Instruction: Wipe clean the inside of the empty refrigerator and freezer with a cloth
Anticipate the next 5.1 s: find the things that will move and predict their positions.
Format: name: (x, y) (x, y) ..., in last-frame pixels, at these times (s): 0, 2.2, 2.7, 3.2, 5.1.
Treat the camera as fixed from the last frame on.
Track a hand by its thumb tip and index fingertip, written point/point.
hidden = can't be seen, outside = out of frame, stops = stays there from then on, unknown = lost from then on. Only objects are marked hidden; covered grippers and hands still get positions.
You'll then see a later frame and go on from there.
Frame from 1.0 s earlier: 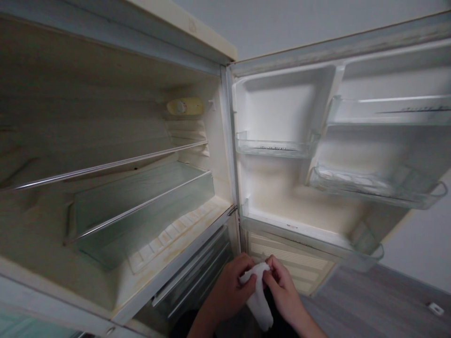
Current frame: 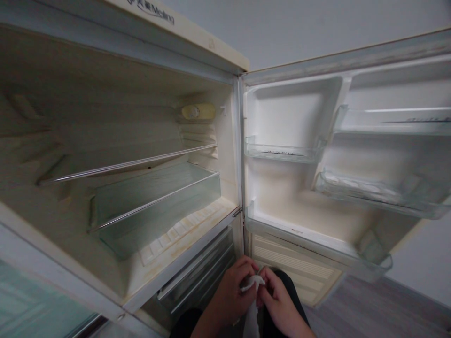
white cleaning cloth: (252, 300) hidden hidden (281, 187) (253, 201)
left hand: (253, 286)/(254, 289) (251, 215)/(244, 199) (250, 215)/(245, 200) (251, 216)/(246, 200) outside/(338, 331)

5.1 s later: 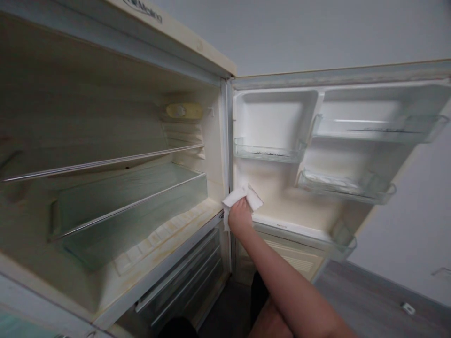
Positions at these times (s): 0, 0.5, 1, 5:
white cleaning cloth: (240, 201) (239, 208) (241, 219) (318, 214)
right hand: (235, 210)/(238, 198) (229, 218)/(238, 210) (244, 225)/(243, 221) (335, 195)/(327, 187)

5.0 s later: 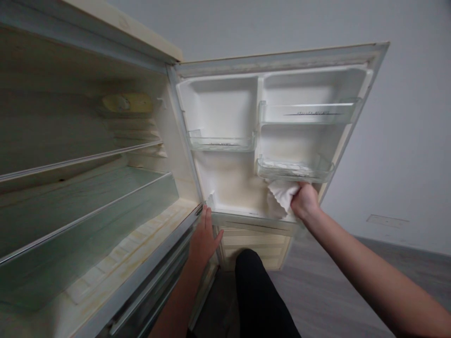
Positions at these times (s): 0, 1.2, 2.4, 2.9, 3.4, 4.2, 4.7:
white cleaning cloth: (282, 197) (233, 181) (208, 211) (207, 208) stops
left hand: (220, 228)/(210, 207) (223, 235)/(217, 212) (286, 337)/(296, 326) (270, 334)/(290, 337) outside/(283, 332) (269, 334)/(280, 330) outside/(288, 332)
right hand: (293, 178)/(287, 171) (237, 171)/(231, 172) (207, 224)/(205, 215) (203, 223)/(203, 212) stops

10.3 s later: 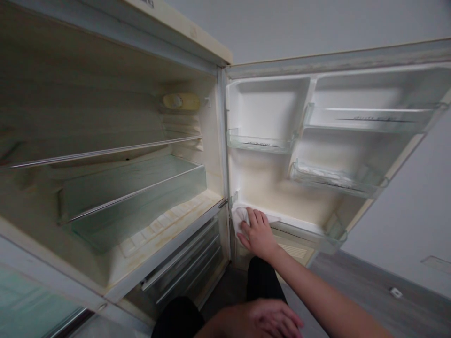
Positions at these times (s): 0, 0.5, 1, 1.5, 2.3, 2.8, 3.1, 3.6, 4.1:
white cleaning cloth: (244, 219) (247, 205) (243, 208) (251, 220) (291, 221) (319, 223) (324, 217) (322, 221) (325, 217)
refrigerator door with clear shelves: (297, 153) (296, 153) (294, 154) (301, 152) (304, 151) stops
left hand: outside/(294, 313) (249, 204)/(251, 201) (251, 214)/(253, 201) (261, 226)/(261, 202) (261, 230)/(260, 213) stops
right hand: (240, 232)/(243, 225) (245, 215)/(244, 206) (237, 214)/(234, 208) (251, 219)/(252, 207) (292, 224)/(292, 211) (316, 227)/(318, 214) (320, 226)/(322, 214) (320, 228)/(322, 217) (320, 230)/(325, 215)

